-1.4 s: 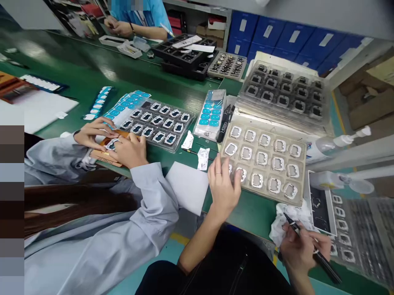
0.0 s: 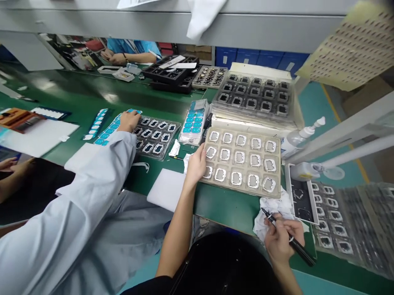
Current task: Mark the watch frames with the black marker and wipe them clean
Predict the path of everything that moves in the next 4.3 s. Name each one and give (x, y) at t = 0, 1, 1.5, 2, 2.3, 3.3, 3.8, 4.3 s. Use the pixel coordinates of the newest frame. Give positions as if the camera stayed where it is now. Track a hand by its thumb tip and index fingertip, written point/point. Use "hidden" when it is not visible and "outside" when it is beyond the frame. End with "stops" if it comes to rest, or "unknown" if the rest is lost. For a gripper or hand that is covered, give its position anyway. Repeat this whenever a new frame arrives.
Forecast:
black marker: (288, 237) (288, 236) (287, 232) (288, 231) (285, 231) (274, 240) (267, 217) (268, 211)
black tweezers: hidden hidden hidden hidden (189, 101) (231, 209) (243, 215) (251, 215)
left hand: (204, 149)/(208, 143) (221, 102)/(215, 99) unknown
right hand: (278, 220)/(282, 226) (276, 218)/(280, 223) (276, 216)/(281, 222) (277, 216)/(282, 222) (276, 217)/(280, 222) (269, 228)/(272, 219) (271, 219)/(267, 208) (262, 209)/(268, 203)

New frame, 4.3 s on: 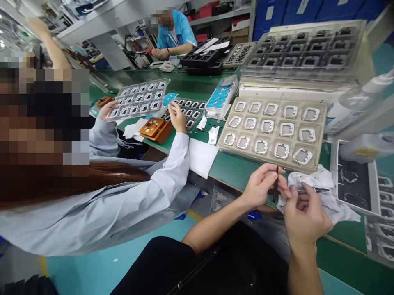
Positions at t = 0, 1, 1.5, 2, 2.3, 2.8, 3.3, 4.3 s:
black marker: (302, 192) hidden hidden (256, 162) (255, 167) (259, 173) stops
black tweezers: (276, 184) (306, 182) (300, 182) (310, 189) (318, 194) (295, 189) (290, 189) (324, 199)
left hand: (284, 173)/(283, 173) (304, 192)/(307, 181) (297, 186)/(309, 183) (259, 167)/(262, 160) (258, 171)/(261, 166) (263, 178)/(265, 171) (265, 180)/(268, 175) (260, 179)/(263, 170)

